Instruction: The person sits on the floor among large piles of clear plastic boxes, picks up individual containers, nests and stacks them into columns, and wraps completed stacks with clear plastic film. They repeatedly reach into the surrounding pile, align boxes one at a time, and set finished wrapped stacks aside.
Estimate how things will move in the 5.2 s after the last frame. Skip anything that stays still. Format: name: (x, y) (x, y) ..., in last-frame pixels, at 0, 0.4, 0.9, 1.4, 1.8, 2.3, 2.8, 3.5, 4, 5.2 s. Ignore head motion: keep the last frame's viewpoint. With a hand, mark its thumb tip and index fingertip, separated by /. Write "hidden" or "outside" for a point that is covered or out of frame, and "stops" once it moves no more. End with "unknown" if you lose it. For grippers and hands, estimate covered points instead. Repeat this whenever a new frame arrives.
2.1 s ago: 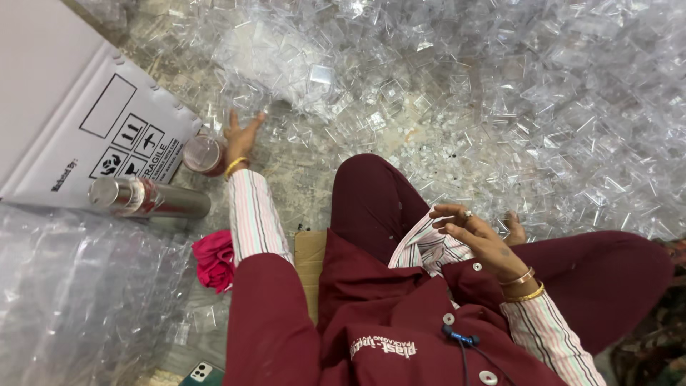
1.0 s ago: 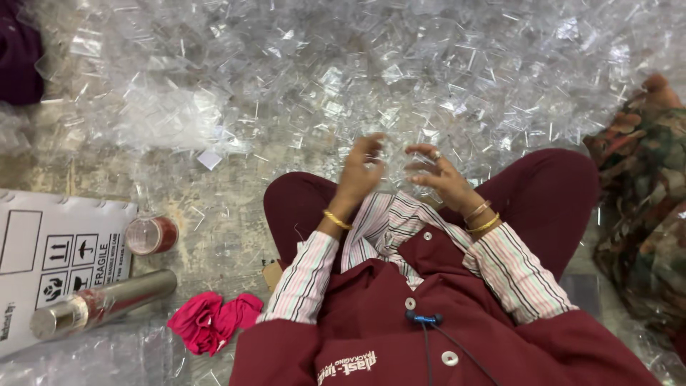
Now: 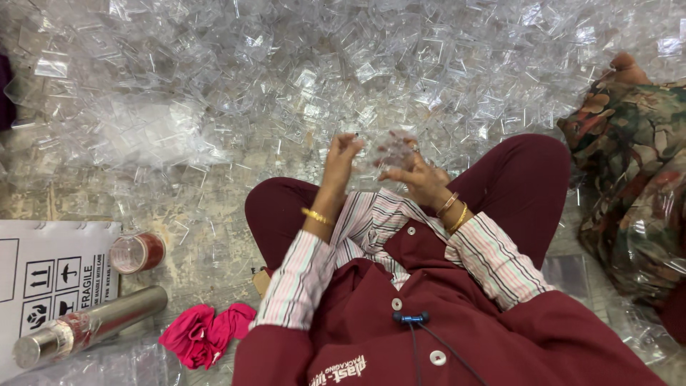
stack of clear plastic boxes: (392, 157) (400, 153) (374, 172) (400, 148) (402, 153) (389, 160) (385, 160) (375, 163) (371, 157) (397, 159)
left hand: (361, 143)/(356, 137) (338, 144)/(330, 120) (356, 157)/(357, 136) (352, 141)/(353, 105) (334, 156)/(336, 129) (343, 127)/(335, 108) (325, 135)/(309, 119) (340, 153)/(313, 121) (369, 148)/(362, 132) (342, 162)/(321, 129)
right hand: (392, 173)/(390, 136) (394, 164)/(402, 132) (380, 197)/(378, 145) (412, 139)/(405, 122) (408, 145)/(399, 134) (384, 167)/(392, 134) (383, 173)/(384, 137) (381, 180)/(378, 142) (385, 169)/(383, 137) (406, 149)/(404, 123)

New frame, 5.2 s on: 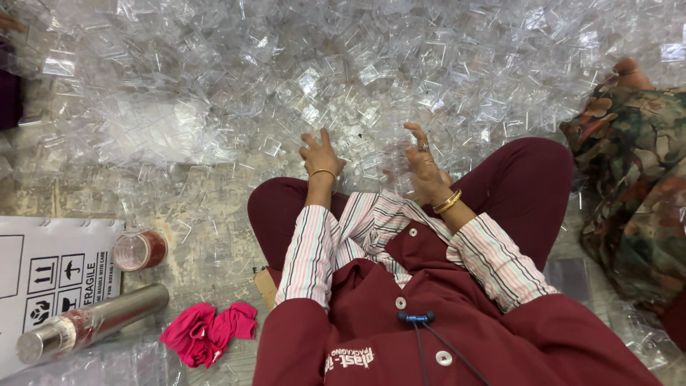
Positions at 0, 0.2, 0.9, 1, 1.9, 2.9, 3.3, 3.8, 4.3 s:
stack of clear plastic boxes: (399, 161) (401, 161) (382, 167) (381, 170) (378, 172) (326, 172) (162, 264) (163, 293) (154, 291)
left hand: (344, 163)/(323, 130) (334, 158)/(329, 137) (333, 157)/(314, 115) (330, 169)/(319, 121) (359, 164)/(328, 125) (341, 173)/(329, 151) (205, 243)/(162, 253) (198, 260)/(160, 289) (238, 207)/(187, 221)
right hand: (408, 151)/(407, 125) (398, 156)/(403, 130) (380, 173)/(384, 137) (378, 178)/(380, 139) (384, 178)/(380, 141) (427, 144)/(427, 121) (417, 140)/(415, 125) (409, 153)/(407, 140) (409, 179)/(395, 158)

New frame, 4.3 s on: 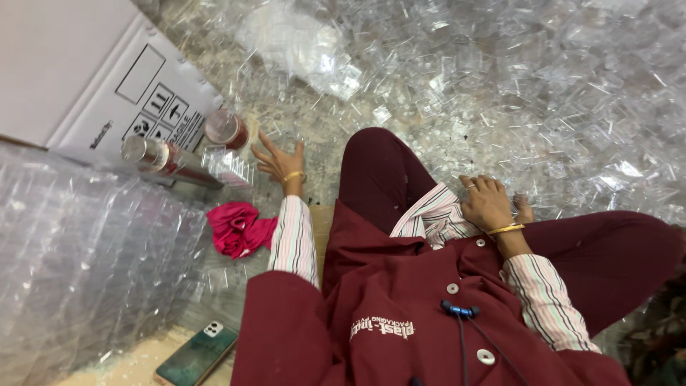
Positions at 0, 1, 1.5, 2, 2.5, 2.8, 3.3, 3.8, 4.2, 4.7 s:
stack of clear plastic boxes: hidden hidden (445, 172) (443, 165) (455, 167) (469, 169) (458, 162) (498, 161) (493, 161) (484, 165)
left hand: (304, 142)/(259, 129) (309, 99)/(279, 89) (440, 155)/(418, 122) (441, 151)/(423, 121) (419, 133)/(398, 112) (420, 147)/(400, 123) (447, 168)/(445, 142) (415, 179)/(426, 160) (439, 125)/(439, 110) (457, 167)/(454, 142)
right hand: (465, 201)/(464, 176) (485, 175)/(491, 153) (438, 190)/(451, 157) (440, 185)/(459, 149) (453, 176)/(466, 148) (459, 171)/(477, 158) (465, 176)/(474, 147) (513, 164)/(516, 143) (511, 163)/(515, 146) (513, 161)/(487, 148)

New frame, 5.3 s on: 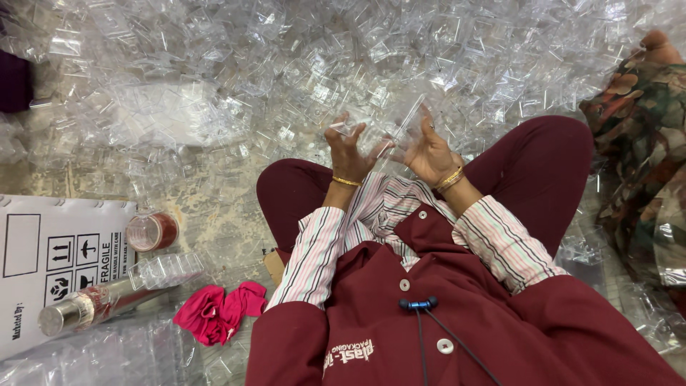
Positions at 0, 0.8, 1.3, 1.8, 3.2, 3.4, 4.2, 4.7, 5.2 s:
stack of clear plastic boxes: (166, 270) (166, 270) (166, 270) (166, 270) (165, 268) (170, 265) (186, 227) (321, 177) (350, 184)
stack of clear plastic boxes: (402, 127) (414, 120) (379, 156) (373, 136) (414, 120) (410, 126) (383, 160) (361, 168) hidden
left hand: (389, 145)/(361, 124) (408, 150)/(364, 123) (337, 118)/(330, 100) (380, 146)/(347, 111) (192, 258)/(142, 271) (190, 249)/(160, 265) (210, 216)/(175, 229) (337, 181)/(299, 127) (293, 212)/(271, 168)
right hand: (428, 119)/(416, 100) (442, 118)/(410, 114) (384, 154)/(378, 122) (390, 159)/(392, 120) (443, 117)/(399, 122) (439, 121)/(409, 113) (400, 168)/(394, 135) (386, 198)/(379, 164) (431, 175)/(412, 156)

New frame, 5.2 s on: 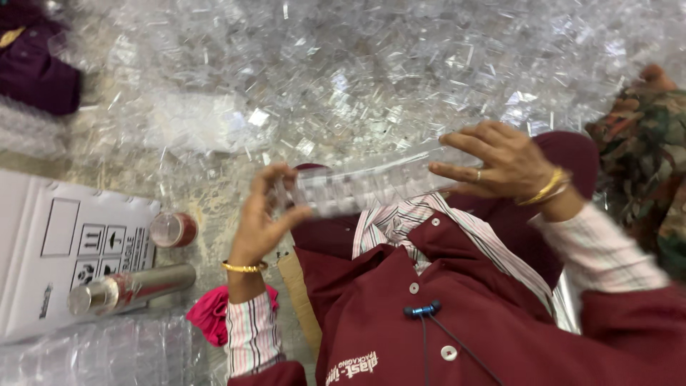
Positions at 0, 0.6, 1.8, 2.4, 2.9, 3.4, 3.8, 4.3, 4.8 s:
stack of clear plastic boxes: (370, 184) (419, 203) (303, 228) (307, 226) (314, 214) (370, 251) (373, 264) (348, 241) (326, 230)
clear plastic sleeve bag: hidden hidden (537, 308) (537, 302) (591, 287) (590, 240) (533, 237) (551, 206) (584, 221)
left hand: (311, 213)/(293, 171) (409, 247)/(393, 199) (366, 258)/(353, 216) (373, 254)/(358, 212) (377, 249)/(373, 224) (418, 247)/(420, 225) (431, 246)/(436, 220) (448, 236)/(458, 209) (435, 245)/(443, 215)
right hand: (443, 186)/(427, 165) (453, 263)/(442, 267) (537, 285)/(589, 262) (552, 281)/(559, 277) (647, 240)/(650, 232) (498, 223)/(491, 211) (478, 235)/(479, 229) (532, 201)/(535, 205) outside

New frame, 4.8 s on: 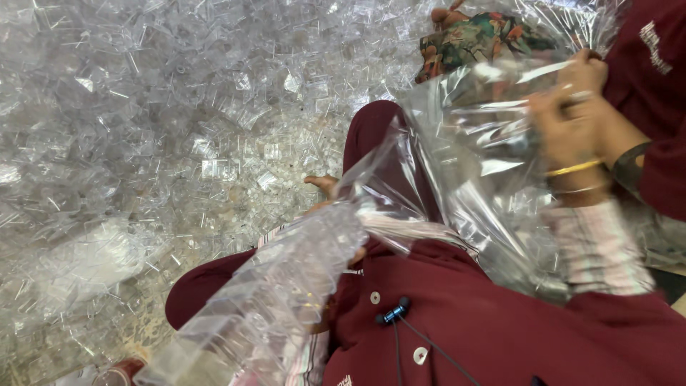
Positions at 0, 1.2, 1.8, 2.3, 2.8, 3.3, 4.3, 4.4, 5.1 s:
stack of clear plastic boxes: (268, 295) (325, 289) (238, 286) (272, 276) (264, 272) (359, 195) (378, 169) (371, 175) (307, 204)
clear plastic sleeve bag: (466, 155) (451, 195) (434, 174) (421, 177) (407, 164) (398, 136) (503, 91) (489, 105) (317, 176)
left hand: (376, 242)/(367, 212) (379, 257)/(368, 221) (352, 246)/(336, 208) (368, 252)/(354, 212) (348, 241)/(326, 197) (361, 253)/(341, 211) (337, 238)/(306, 210) (337, 244)/(301, 214) (295, 276)/(275, 256)
right hand: (530, 91)/(537, 102) (370, 207)/(381, 204) (414, 190)/(400, 188) (386, 213)/(358, 188) (440, 152)/(419, 106) (439, 140)/(420, 67) (395, 193)/(336, 172) (384, 201)/(331, 180) (301, 301)/(231, 297)

